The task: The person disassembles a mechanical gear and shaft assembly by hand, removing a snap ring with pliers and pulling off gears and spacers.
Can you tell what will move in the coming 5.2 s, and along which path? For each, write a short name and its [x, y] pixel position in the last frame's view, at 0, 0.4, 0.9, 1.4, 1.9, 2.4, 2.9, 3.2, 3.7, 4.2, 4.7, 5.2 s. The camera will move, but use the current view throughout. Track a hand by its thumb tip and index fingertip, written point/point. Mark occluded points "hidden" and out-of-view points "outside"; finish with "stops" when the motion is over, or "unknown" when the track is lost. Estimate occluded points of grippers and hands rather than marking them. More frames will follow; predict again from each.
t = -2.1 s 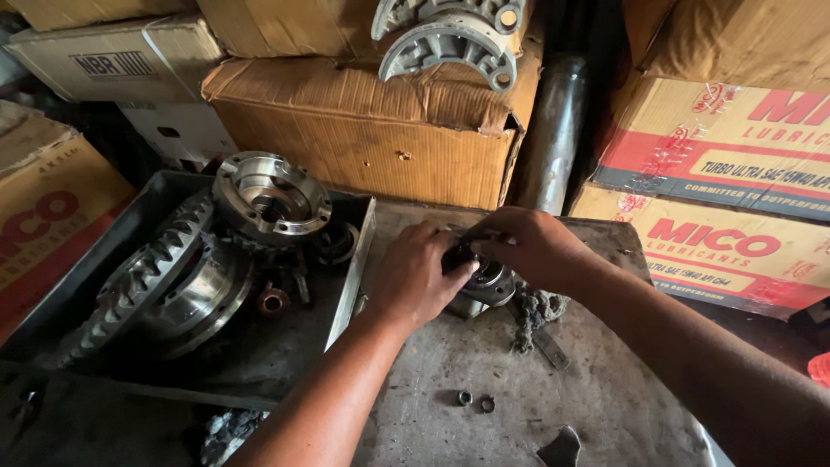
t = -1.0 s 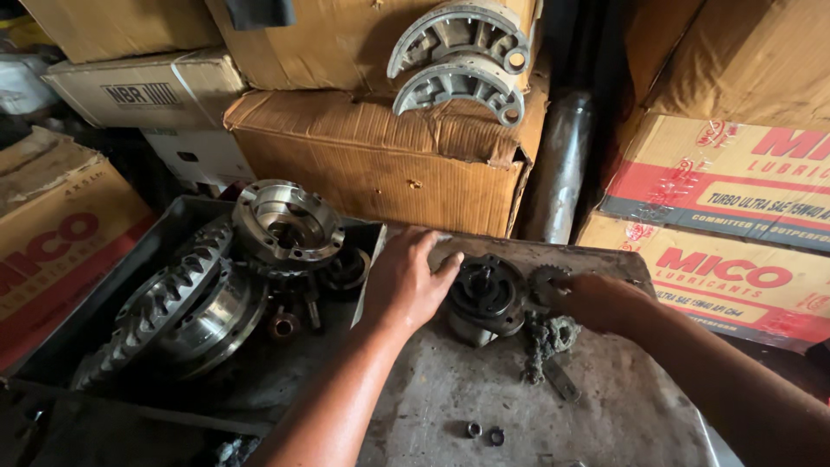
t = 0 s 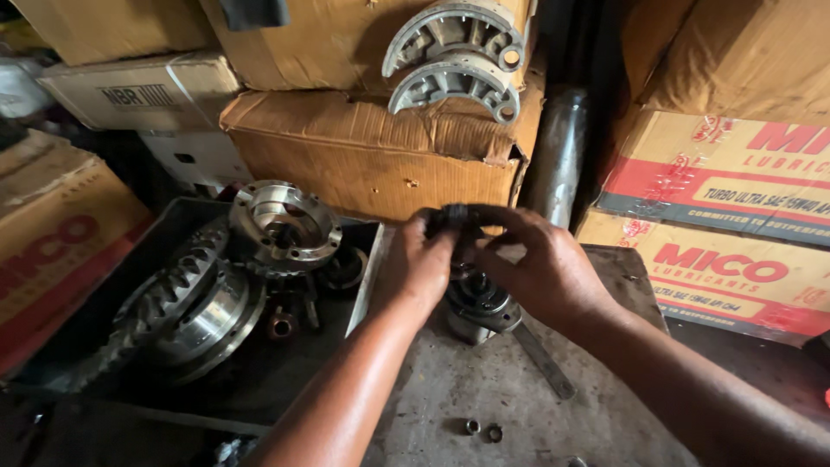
greasy dark rag: [460, 227] [454, 226] [529, 213] [463, 227] [473, 273] hidden hidden hidden [475, 254] [486, 308] [492, 294] [493, 282]
left hand: [451, 226]/[448, 224] [459, 217]/[463, 226] [481, 214]/[475, 211] [451, 226]/[449, 212] [451, 274]/[447, 261] [437, 302]/[433, 301] [444, 321]/[439, 313] [457, 263]/[442, 266] [445, 253]/[433, 248] [453, 290]/[429, 292] [452, 286]/[426, 291] [438, 272]/[424, 280]
right hand: [473, 257]/[477, 210] [478, 268]/[470, 207] [546, 214]/[543, 216] [494, 232]/[485, 239] [498, 284]/[495, 251] [494, 278]/[489, 256] [497, 282]/[494, 260] [498, 245]/[500, 229] [488, 265]/[484, 247] [508, 325]/[498, 316] [501, 317]/[496, 293] [505, 300]/[502, 275]

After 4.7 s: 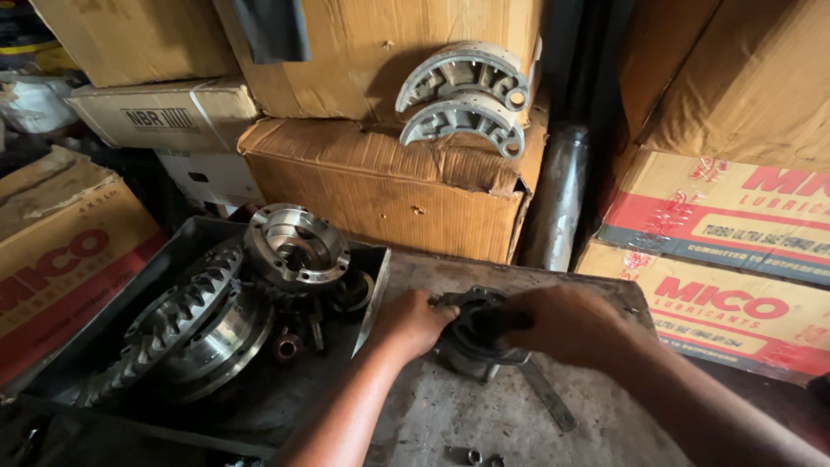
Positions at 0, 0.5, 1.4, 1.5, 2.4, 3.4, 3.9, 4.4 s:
greasy dark rag: [499, 320] [500, 310] [462, 289] [463, 291] [469, 302] [483, 307] [494, 308] [492, 322]
round flanged pump housing with shaft: [482, 335] [482, 328] [486, 334] [486, 336] [444, 326] [489, 339] [487, 331] [480, 326]
left hand: [458, 312]/[431, 316] [444, 297]/[430, 305] [466, 314]/[461, 303] [466, 316]/[464, 299] [420, 314]/[403, 282] [485, 331]/[472, 283] [488, 343]/[467, 280] [479, 359]/[463, 293]
right hand: [506, 343]/[501, 320] [510, 327]/[507, 303] [471, 293]/[465, 282] [477, 291]/[470, 282] [465, 316]/[481, 305] [503, 325]/[510, 310] [502, 325]/[506, 309] [493, 335]/[495, 325]

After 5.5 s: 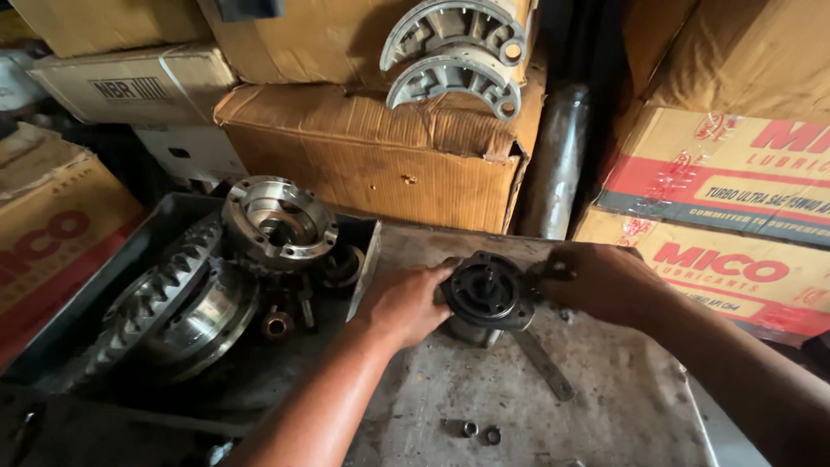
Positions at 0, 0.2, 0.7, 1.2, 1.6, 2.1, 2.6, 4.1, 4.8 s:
greasy dark rag: [550, 276] [503, 296] [574, 231] [577, 244] [603, 284] [601, 312] [598, 341] stops
round flanged pump housing with shaft: [485, 298] [482, 299] [488, 299] [499, 294] [501, 294] [498, 285] [498, 292] [488, 296] [484, 293]
flat metal scraper blade: [543, 366] [543, 366] [543, 366] [543, 366] [543, 366] [543, 366] [559, 372] [511, 307] [505, 306]
left hand: [450, 309]/[457, 261] [456, 307]/[458, 263] [470, 290]/[470, 237] [491, 313]/[486, 301] [484, 303]/[483, 304] [489, 311]/[491, 302] [489, 322]/[465, 278] [476, 335]/[463, 274] [463, 328]/[459, 266]
right hand: [538, 286]/[545, 275] [485, 320]/[473, 292] [567, 247]/[576, 240] [548, 260]/[564, 249] [569, 292]/[581, 285] [553, 334]/[556, 324] [541, 370]/[546, 340] [521, 298]/[528, 283] [525, 295]/[526, 279]

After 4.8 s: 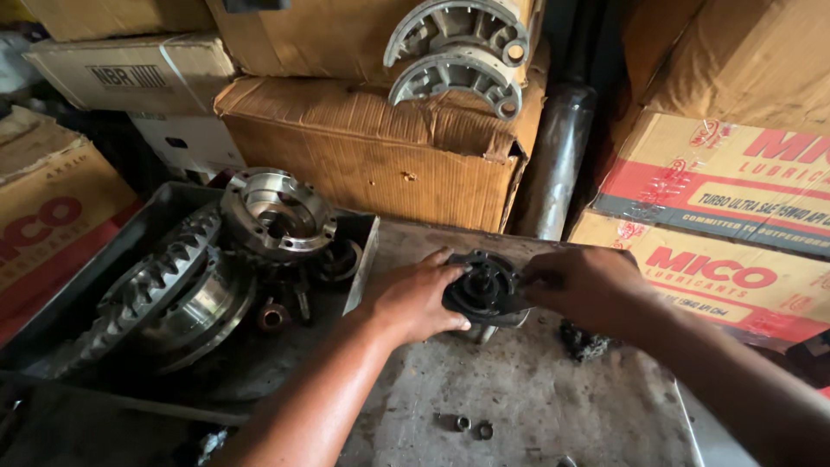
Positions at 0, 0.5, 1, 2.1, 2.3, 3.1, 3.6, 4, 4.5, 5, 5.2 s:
round flanged pump housing with shaft: [484, 293] [497, 297] [499, 295] [485, 299] [481, 297] [497, 307] [497, 307] [497, 297] [494, 290] stops
flat metal scraper blade: [514, 300] [540, 306] [534, 292] hidden hidden [516, 254] [528, 225] [531, 258] [547, 261] [539, 273] [538, 274]
left hand: [463, 328]/[459, 267] [492, 298]/[473, 268] [493, 298]/[484, 280] [465, 315]/[448, 277] [461, 313]/[448, 271] [506, 260]/[490, 245] [502, 270]/[489, 270] [508, 333]/[471, 240] [499, 328]/[476, 257] [485, 333]/[469, 258] [487, 338]/[466, 257]
right hand: [524, 296]/[526, 281] [541, 300]/[542, 286] [542, 282]/[545, 277] [505, 294]/[524, 290] [501, 293]/[509, 284] [539, 234]/[522, 226] [520, 250]/[511, 251] [529, 286]/[527, 265] [531, 288]/[526, 281] [533, 293]/[530, 290] [533, 298]/[527, 293]

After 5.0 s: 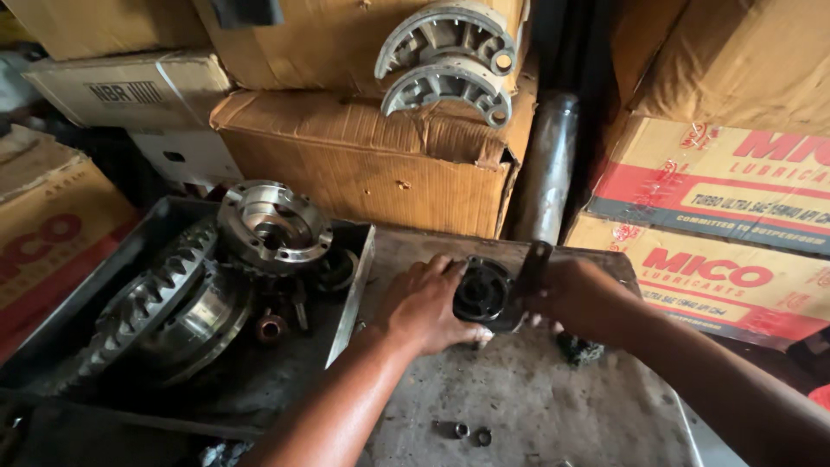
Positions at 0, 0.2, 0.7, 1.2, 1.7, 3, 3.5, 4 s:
round flanged pump housing with shaft: [485, 294] [482, 296] [488, 296] [488, 296] [479, 295] [484, 300] [466, 284] [466, 284]
flat metal scraper blade: [529, 275] [528, 276] [540, 271] [539, 273] [519, 294] [542, 277] [518, 260] [509, 267]
left hand: [478, 337]/[461, 262] [480, 341]/[458, 262] [481, 338]/[460, 263] [484, 336]/[462, 262] [491, 338]/[461, 249] [479, 340]/[459, 258] [473, 324]/[443, 243] [471, 326]/[441, 247]
right hand: [525, 296]/[522, 293] [525, 300]/[519, 295] [521, 305]/[521, 298] [527, 307]/[525, 302] [519, 324]/[521, 320] [527, 304]/[521, 307] [505, 288]/[512, 287] [500, 291]/[504, 283]

